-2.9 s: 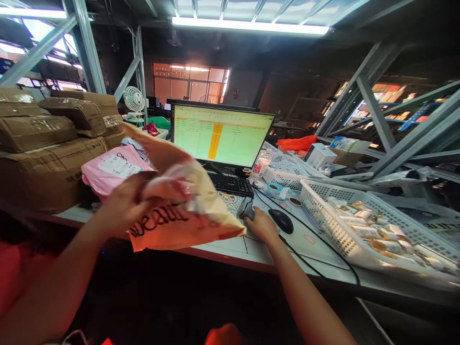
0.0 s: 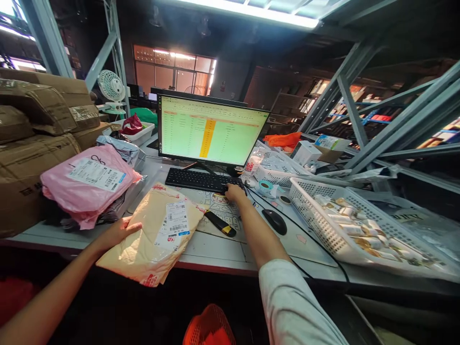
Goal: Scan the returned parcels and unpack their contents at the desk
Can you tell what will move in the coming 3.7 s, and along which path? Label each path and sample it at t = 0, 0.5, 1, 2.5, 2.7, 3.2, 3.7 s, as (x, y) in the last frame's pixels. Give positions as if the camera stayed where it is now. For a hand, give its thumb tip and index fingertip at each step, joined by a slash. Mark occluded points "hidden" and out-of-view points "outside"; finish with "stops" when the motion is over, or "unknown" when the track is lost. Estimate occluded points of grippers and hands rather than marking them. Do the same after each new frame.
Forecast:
beige printed mailer bag: (155, 235) (172, 227) (172, 227) (169, 213) (147, 212) (191, 242) (179, 219)
pink plastic parcel: (90, 182) (90, 182) (90, 182) (90, 182) (90, 182) (90, 182) (77, 279)
black and yellow utility knife: (220, 223) (235, 210) (184, 226) (244, 237) stops
translucent white product bag: hidden hidden hidden hidden (162, 238) (202, 273) (198, 240)
left hand: (144, 224)/(147, 226) (159, 251)/(171, 231) (158, 217)/(157, 219) (166, 193)/(164, 201) (138, 179)/(137, 182) (187, 227)/(184, 222) (41, 234)/(11, 241)
right hand: (227, 193)/(226, 187) (237, 220)/(232, 210) (189, 234)/(183, 223) (163, 213)/(165, 206) (173, 252)/(181, 260) (225, 253)/(226, 232) (198, 231)/(200, 215)

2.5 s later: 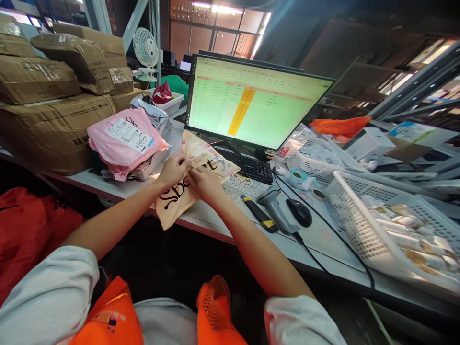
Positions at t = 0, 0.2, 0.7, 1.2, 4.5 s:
beige printed mailer bag: (190, 179) (171, 174) (207, 208) (197, 189) (190, 229)
pink plastic parcel: (127, 141) (127, 141) (127, 141) (113, 216) hidden
translucent white product bag: hidden (181, 199) (214, 234) (212, 211) (175, 195)
left hand: (190, 160)/(187, 167) (166, 143)/(164, 147) (205, 194)/(203, 190) (90, 176)/(71, 177) (171, 175)/(173, 178)
right hand: (185, 178)/(187, 173) (190, 211)/(196, 220) (240, 223)/(244, 206) (214, 202)/(218, 190) (271, 218)/(265, 212)

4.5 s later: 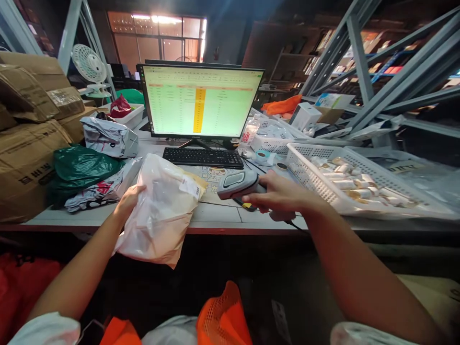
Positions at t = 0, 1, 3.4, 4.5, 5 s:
gray barcode scanner: (241, 185) hidden (253, 185) stops
right hand: (242, 199)/(238, 196) (226, 164)/(225, 158) (190, 207)/(189, 191) (190, 208)/(188, 190) (174, 227)/(166, 220)

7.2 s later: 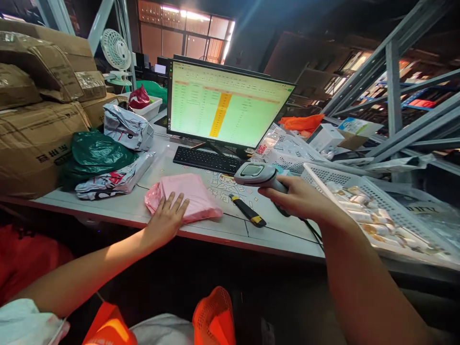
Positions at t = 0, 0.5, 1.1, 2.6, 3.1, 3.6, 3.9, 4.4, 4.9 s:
pink plastic parcel: (183, 197) (176, 181) (185, 190) (173, 193) (175, 194) (176, 195) (174, 195) (175, 193) (174, 169)
gray barcode scanner: (260, 176) (249, 188) (233, 205) hidden (262, 198) (256, 181) (202, 182) (257, 186) hidden
left hand: (182, 222)/(190, 204) (156, 178)/(161, 177) (171, 181)/(176, 186) (156, 185)/(160, 188) (155, 185)/(162, 187) (155, 188)/(162, 188) (155, 188)/(162, 188) (153, 175)/(168, 183) (162, 188)/(160, 159)

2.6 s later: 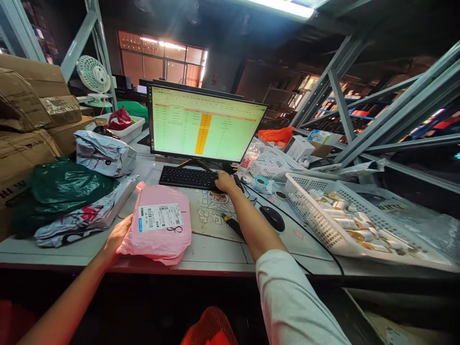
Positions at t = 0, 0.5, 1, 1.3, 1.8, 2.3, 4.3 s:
pink plastic parcel: (158, 223) (161, 224) (162, 225) (159, 225) (160, 224) (158, 197) (173, 228)
gray barcode scanner: hidden (253, 217) (245, 201) (187, 230) (246, 206) hidden (263, 231)
black and yellow utility knife: (233, 225) (233, 225) (233, 225) (233, 225) (233, 225) (233, 225) (187, 225)
left hand: (137, 217)/(143, 218) (136, 217)/(146, 216) (136, 221)/(145, 217) (137, 221)/(146, 218) (134, 207)/(153, 212) (145, 221)/(140, 187) (156, 249)/(147, 216)
right hand: (216, 182)/(215, 174) (246, 197)/(251, 191) (244, 209)/(249, 211) (200, 236)/(203, 231) (243, 213)/(248, 214) (232, 191)/(229, 184) (192, 227)/(187, 229)

